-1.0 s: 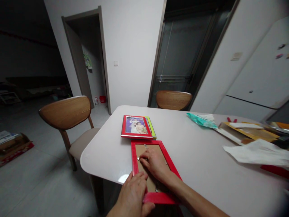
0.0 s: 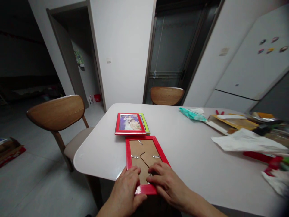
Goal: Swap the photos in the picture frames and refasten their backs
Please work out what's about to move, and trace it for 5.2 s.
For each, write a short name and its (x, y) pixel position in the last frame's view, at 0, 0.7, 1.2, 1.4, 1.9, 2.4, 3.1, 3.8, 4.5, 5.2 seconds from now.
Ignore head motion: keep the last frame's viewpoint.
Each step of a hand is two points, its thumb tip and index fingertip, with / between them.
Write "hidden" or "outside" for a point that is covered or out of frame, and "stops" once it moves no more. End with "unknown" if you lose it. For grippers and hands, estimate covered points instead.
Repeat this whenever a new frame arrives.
red picture frame with red-dress couple photo: (145, 162) (152, 165) (193, 161) (190, 153) (180, 143) stops
red picture frame for purple wedding photo: (130, 123) (130, 123) (130, 123) (130, 123) (130, 123) (131, 123) (131, 154) (140, 163) (138, 161) (137, 162)
brown backing board of red frame: hidden hidden hidden hidden hidden hidden hidden (140, 162) (137, 161) (132, 171)
left hand: (142, 198)/(143, 184) (151, 199)/(150, 184) (190, 203)/(168, 163) (194, 181)/(166, 144) (172, 161)/(169, 147) (123, 135)/(122, 127) (127, 152)/(122, 139) (121, 167)/(119, 152) (122, 166)/(120, 151) (121, 167)/(121, 153)
right hand: (157, 183)/(147, 184) (178, 161)/(172, 154) (181, 163)/(168, 160) (202, 152)/(199, 143) (193, 140)/(191, 136) (148, 131)/(147, 129) (140, 179)/(134, 156) (125, 196)/(119, 184) (148, 151)/(145, 154) (126, 152)/(126, 156)

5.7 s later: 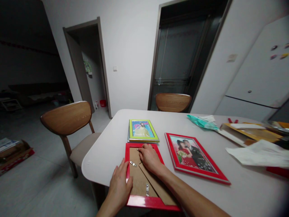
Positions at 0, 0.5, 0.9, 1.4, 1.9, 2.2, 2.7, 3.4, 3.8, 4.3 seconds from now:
red picture frame for purple wedding photo: (146, 174) (147, 173) (147, 173) (153, 173) (148, 172) (147, 174) (153, 175) (150, 170) stops
brown backing board of red frame: (144, 173) (142, 168) (145, 171) (135, 166) (109, 166) (103, 162) stops
purple wedding photo with cream back: hidden hidden hidden (153, 158) (153, 158) (147, 172) (151, 172) (123, 165) (127, 169) (128, 167)
left hand: (130, 176)/(129, 162) (129, 175)/(128, 162) (130, 175)/(127, 161) (123, 160)/(124, 157) (100, 160)/(98, 154) (138, 180)/(135, 163) (143, 189)/(137, 166) (111, 172)/(106, 157) (111, 179)/(109, 167) (121, 189)/(130, 174)
right hand: (140, 152)/(138, 151) (148, 191)/(145, 192) (151, 182)/(147, 170) (147, 169)/(143, 162) (164, 167)/(161, 154) (161, 163)/(164, 152) (166, 165)/(163, 152) (166, 164)/(165, 152) (165, 167)/(164, 159) (163, 168)/(160, 160)

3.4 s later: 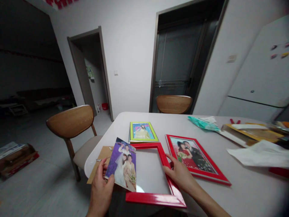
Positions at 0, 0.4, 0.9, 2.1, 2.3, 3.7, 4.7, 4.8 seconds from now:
brown backing board of red frame: (104, 158) (104, 158) (104, 158) (104, 158) (104, 158) (111, 163) (145, 167) (145, 167)
purple wedding photo with cream back: (122, 165) (127, 169) (128, 167) (153, 170) (151, 168) (150, 170) hidden hidden
left hand: (112, 172)/(107, 158) (112, 179)/(110, 168) (122, 189)/(130, 175) (139, 189)/(140, 173) (140, 191)/(141, 175) (106, 181)/(103, 169) (151, 207)/(144, 176) (152, 209)/(144, 176)
right hand: (165, 164)/(165, 154) (165, 167)/(164, 160) (163, 168)/(160, 161) (161, 159)/(154, 152) (158, 156)/(151, 150) (120, 183)/(118, 165) (161, 191)/(154, 176) (161, 190)/(153, 175)

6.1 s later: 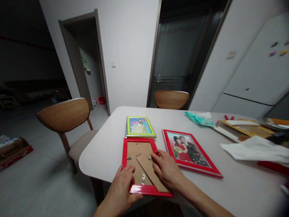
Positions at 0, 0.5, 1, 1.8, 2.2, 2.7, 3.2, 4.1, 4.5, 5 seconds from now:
red picture frame for purple wedding photo: (143, 164) (143, 165) (143, 165) (143, 166) (144, 165) (147, 158) (177, 147) (190, 149) stops
brown backing board of red frame: (142, 163) (142, 164) (141, 165) (141, 166) (142, 165) (146, 155) hidden hidden hidden hidden
purple wedding photo with cream back: hidden hidden hidden hidden hidden hidden (177, 146) (190, 148) stops
lime green picture frame: (140, 127) (140, 127) (140, 127) (140, 127) (140, 127) (140, 127) (140, 127) (140, 127) (142, 127) (144, 157)
left hand: (140, 200)/(137, 186) (140, 200)/(137, 186) (139, 200)/(137, 187) (141, 202)/(138, 186) (139, 203)/(140, 177) (145, 190)/(140, 184) (161, 160)/(152, 146) (136, 140)/(132, 130) (133, 144)/(131, 136) (134, 149)/(130, 138)
right hand: (155, 164)/(151, 158) (153, 161)/(150, 159) (129, 158)/(130, 161) (137, 144)/(139, 146) (138, 141)/(139, 144) (148, 154)/(140, 153) unknown

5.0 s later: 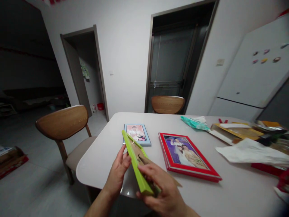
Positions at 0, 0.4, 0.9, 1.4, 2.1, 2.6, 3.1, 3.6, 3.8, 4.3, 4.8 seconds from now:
lime green picture frame: (138, 163) (138, 175) (137, 174) (137, 173) (137, 172) (137, 173) (138, 173) (138, 172) (139, 173) (141, 177) (140, 172)
brown backing board of green frame: (142, 158) (138, 174) (136, 172) (135, 171) (133, 172) (134, 171) (134, 170) (135, 170) (134, 170) (135, 168) (101, 164)
left hand: (129, 155)/(127, 144) (121, 176)/(116, 159) (121, 179)/(118, 162) (121, 179)/(118, 163) (120, 179)/(118, 163) (121, 178)/(118, 163) (121, 178)/(119, 163) (122, 178)/(120, 163) (122, 178)/(120, 163) (126, 171)/(122, 160) (93, 165)/(94, 162)
right hand: (140, 193)/(135, 170) (123, 210)/(117, 205) (150, 165)/(146, 163) (145, 161)/(142, 161) (131, 153)/(131, 153) (125, 171)/(125, 170) (134, 177)/(130, 173) (137, 185)/(137, 187) (141, 182)/(137, 174) (143, 172)/(138, 165) (154, 167)/(153, 159)

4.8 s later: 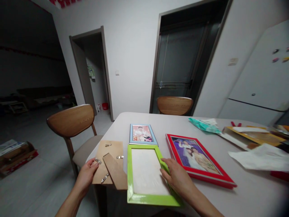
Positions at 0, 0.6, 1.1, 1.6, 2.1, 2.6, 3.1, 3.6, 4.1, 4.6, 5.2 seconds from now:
brown backing board of green frame: (110, 162) (114, 166) (104, 163) (104, 163) (104, 163) (104, 163) (104, 163) (104, 163) (104, 163) (104, 163) (110, 166)
blue photo of woman in yellow dress: (147, 171) (148, 172) (145, 166) (121, 168) (125, 171) (126, 171) (124, 165) (141, 163) (152, 170) (150, 172) (150, 173)
left hand: (101, 162)/(102, 160) (109, 167)/(108, 157) (158, 191)/(155, 168) (108, 179)/(104, 167) (109, 183)/(106, 173) (118, 195)/(125, 176) (119, 183)/(126, 171) (130, 168)/(132, 161) (141, 193)/(139, 173) (146, 198)/(145, 181) (100, 184)/(101, 171)
right hand: (162, 169)/(161, 160) (164, 168)/(162, 155) (158, 160)/(160, 145) (164, 169)/(161, 159) (164, 169)/(162, 165) (164, 170)/(162, 163) (162, 169)/(160, 160) (158, 157)/(149, 153) (159, 156)/(154, 150) (155, 159)/(158, 157) (110, 189)/(114, 173)

